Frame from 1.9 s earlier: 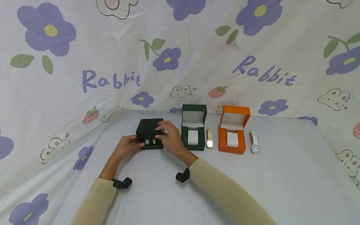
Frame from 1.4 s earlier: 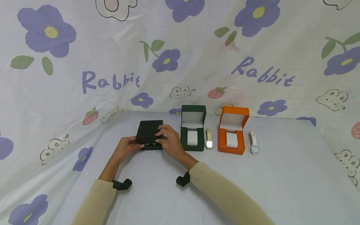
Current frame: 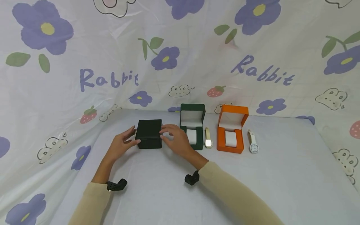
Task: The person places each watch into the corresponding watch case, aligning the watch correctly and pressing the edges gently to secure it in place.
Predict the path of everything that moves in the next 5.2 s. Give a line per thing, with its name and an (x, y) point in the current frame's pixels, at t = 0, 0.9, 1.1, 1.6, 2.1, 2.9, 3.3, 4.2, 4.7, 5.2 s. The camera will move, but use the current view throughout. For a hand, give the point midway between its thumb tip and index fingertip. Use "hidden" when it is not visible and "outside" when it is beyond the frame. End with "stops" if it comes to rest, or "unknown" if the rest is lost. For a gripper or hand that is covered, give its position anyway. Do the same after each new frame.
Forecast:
left hand: (144, 132) (159, 128) (166, 129) (177, 132) (185, 132) (190, 133) stops
right hand: (165, 133) (188, 131) (193, 132) (203, 132) (209, 131) (207, 136) (207, 137) (208, 132) (206, 130) (207, 128)

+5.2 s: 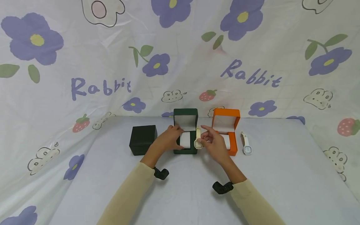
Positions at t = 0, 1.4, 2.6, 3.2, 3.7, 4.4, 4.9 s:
cream-strap gold watch: (199, 141) (201, 139) (193, 139) (190, 138) stops
right hand: (200, 131) (204, 126) (197, 136) stops

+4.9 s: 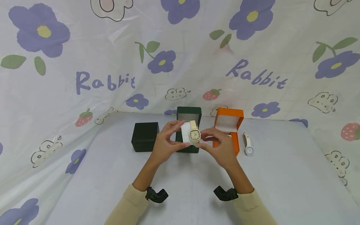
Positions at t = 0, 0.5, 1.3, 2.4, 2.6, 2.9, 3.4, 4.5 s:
white watch cushion: (188, 133) (192, 136) (194, 139) stops
left hand: (189, 131) (192, 135) (193, 136) stops

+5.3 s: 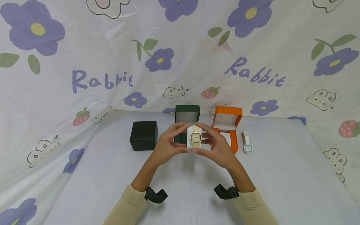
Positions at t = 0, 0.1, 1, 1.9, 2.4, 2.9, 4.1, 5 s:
cream-strap gold watch: (196, 137) (196, 138) (196, 138) (193, 136) (192, 135) (191, 134) (188, 131) (186, 133)
white watch cushion: (193, 137) (193, 138) (194, 138) (192, 136) (191, 136) (190, 136) (187, 133) (186, 135)

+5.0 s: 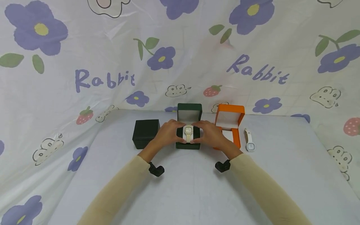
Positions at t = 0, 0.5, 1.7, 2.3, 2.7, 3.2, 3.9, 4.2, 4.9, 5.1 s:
right hand: (193, 132) (193, 133) (193, 133) (200, 113) (200, 104) (195, 106) (194, 108) (194, 109) (194, 112) (194, 113)

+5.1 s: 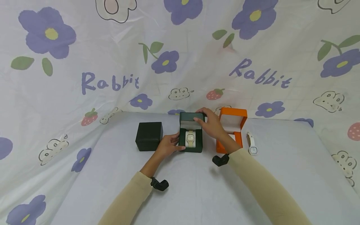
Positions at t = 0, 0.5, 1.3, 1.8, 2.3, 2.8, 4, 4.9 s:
right hand: (196, 115) (196, 118) (196, 122) (196, 123) (196, 126) (196, 128) (195, 137) (195, 139)

